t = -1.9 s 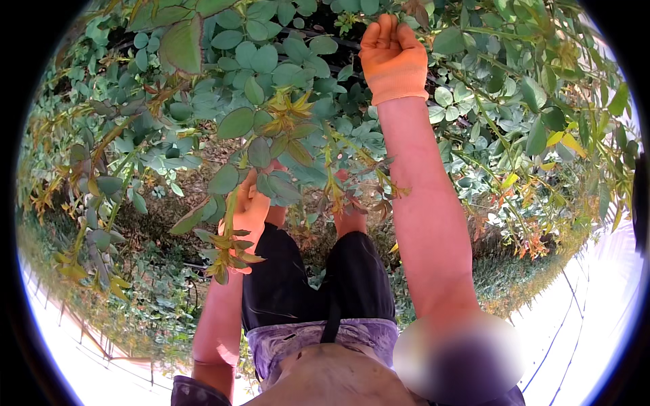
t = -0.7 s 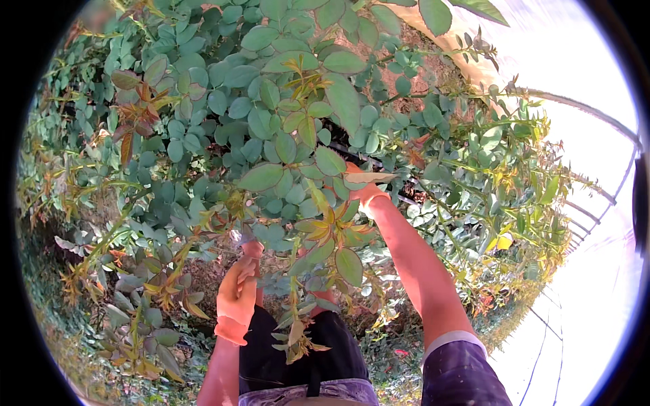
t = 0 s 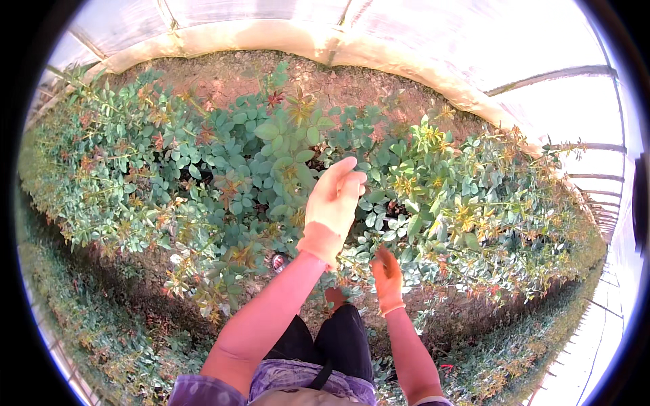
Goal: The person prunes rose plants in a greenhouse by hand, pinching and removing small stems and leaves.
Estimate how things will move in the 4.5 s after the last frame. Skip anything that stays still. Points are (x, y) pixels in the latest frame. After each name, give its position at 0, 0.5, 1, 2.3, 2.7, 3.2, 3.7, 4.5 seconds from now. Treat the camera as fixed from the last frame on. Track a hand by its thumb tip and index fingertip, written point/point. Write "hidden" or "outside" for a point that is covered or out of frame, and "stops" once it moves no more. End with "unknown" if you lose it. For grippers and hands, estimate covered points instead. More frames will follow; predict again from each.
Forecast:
left hand: (355, 179)/(353, 163) (351, 121)/(350, 112) (326, 147)/(320, 145) (324, 128)/(331, 121) (322, 140)/(326, 136) (330, 157)/(331, 157) (361, 155)/(367, 147) (370, 163)/(369, 163)
right hand: (375, 261)/(382, 249) (378, 292)/(377, 282) (375, 270)/(371, 262) (376, 278)/(373, 271) (372, 276)/(369, 267) (382, 281)/(378, 270) (377, 298)/(374, 286) (370, 303)/(367, 293)

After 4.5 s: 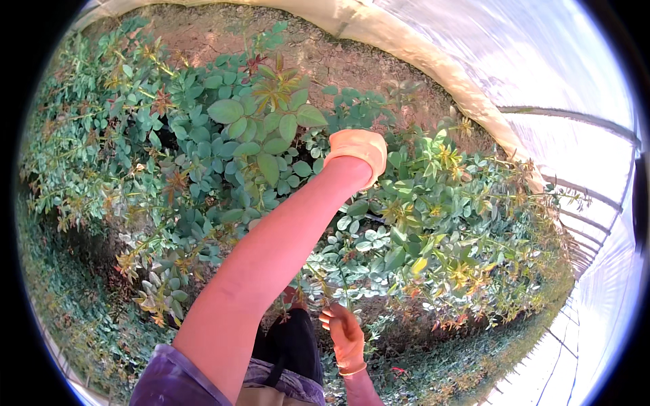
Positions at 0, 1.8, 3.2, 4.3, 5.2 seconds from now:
left hand: (366, 164)/(365, 164) (351, 168)/(362, 164) (363, 182)/(365, 180) (336, 164)/(334, 139) (449, 259)/(427, 233)
right hand: (334, 320)/(333, 306) (380, 230)/(383, 213) (366, 229)/(374, 216) (338, 204)/(346, 188) (413, 215)/(423, 210)

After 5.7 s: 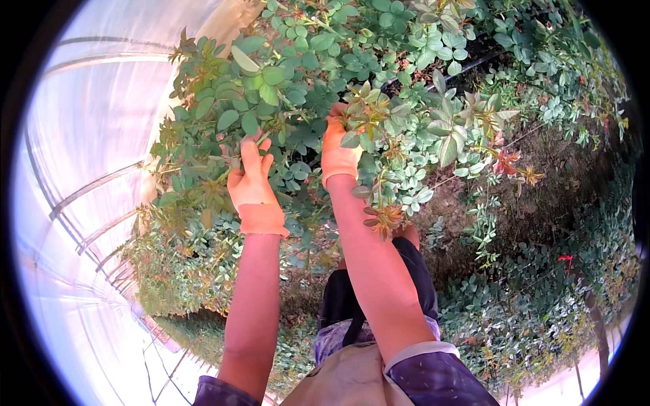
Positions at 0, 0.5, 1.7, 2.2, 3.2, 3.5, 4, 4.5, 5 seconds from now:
left hand: (251, 139)/(255, 140) (264, 145)/(267, 151) (234, 123)/(213, 110) (245, 145)/(228, 121) (297, 251)/(290, 225) (304, 284)/(301, 263) (299, 301)/(298, 285) (294, 305)/(292, 291) (295, 323)/(293, 308)
right hand: (332, 117)/(328, 117) (307, 115)/(306, 118) (292, 152)/(291, 134) (293, 146)/(292, 138) (281, 90)/(287, 88) (295, 77)/(291, 76) (274, 103)/(272, 97) (306, 79)/(309, 69) (318, 97)/(319, 84)

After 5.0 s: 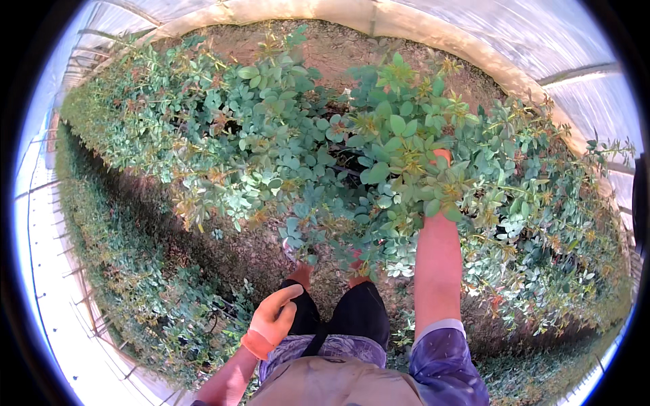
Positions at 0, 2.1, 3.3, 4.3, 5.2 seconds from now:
left hand: (292, 305)/(298, 290) (268, 273)/(273, 267) (277, 266)/(282, 261) (261, 264)/(264, 258) (258, 255)/(262, 248)
right hand: (425, 155)/(433, 149) (302, 193)/(297, 184) (320, 169)/(323, 168) (239, 193)/(248, 188) (270, 172)/(271, 169)

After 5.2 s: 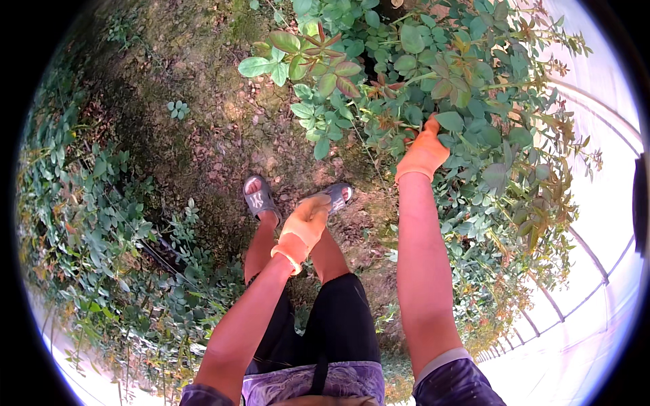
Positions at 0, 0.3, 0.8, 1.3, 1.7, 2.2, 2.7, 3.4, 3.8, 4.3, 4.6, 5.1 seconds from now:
small dark red rose shoot: hidden hidden (558, 98) (558, 98) (558, 98) (558, 98) (558, 98) (558, 98) (558, 98) (558, 98) (558, 98) (558, 81)
left hand: (323, 212)/(327, 200) (337, 216)/(338, 204) (392, 171)/(383, 139) (387, 44)/(399, 42) (356, 73)/(368, 69) (396, 33)/(409, 20) (477, 67)/(480, 77) (490, 74)/(474, 75) (464, 41)/(456, 39) (486, 38)/(477, 41) (500, 13)/(489, 16) (329, 18)/(320, 36)
right hand: (434, 127)/(430, 122) (411, 145)/(404, 143) (394, 207)/(391, 196) (434, 203)/(453, 188) (427, 238)/(417, 221) (433, 217)/(437, 214) (440, 196)/(442, 190) (463, 191)/(471, 188) (437, 198)/(443, 191) (437, 226)/(441, 215) (557, 209)/(563, 196) (547, 80)/(546, 83)

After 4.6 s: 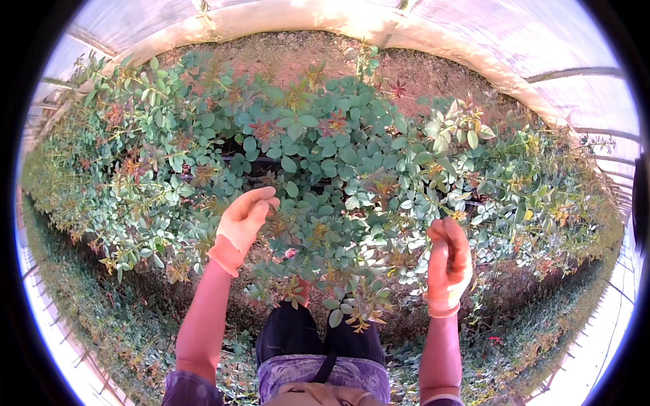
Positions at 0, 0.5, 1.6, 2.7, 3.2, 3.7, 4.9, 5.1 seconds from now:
small dark red rose shoot: (397, 89) (381, 54) hidden hidden hidden hidden hidden hidden
left hand: (264, 204)/(271, 191) (251, 325)/(255, 315) (275, 346)/(277, 338) (276, 349)/(278, 342) (280, 348)/(281, 341) (277, 335)/(279, 324) (208, 320)/(213, 310) (194, 313)/(196, 300)
right hand: (442, 245)/(448, 222) (376, 72)/(381, 69) (349, 154)/(345, 147) (347, 96)/(349, 87) (351, 97)/(357, 98) (347, 105)/(351, 109) (320, 116)/(318, 108) (326, 119)/(325, 107)

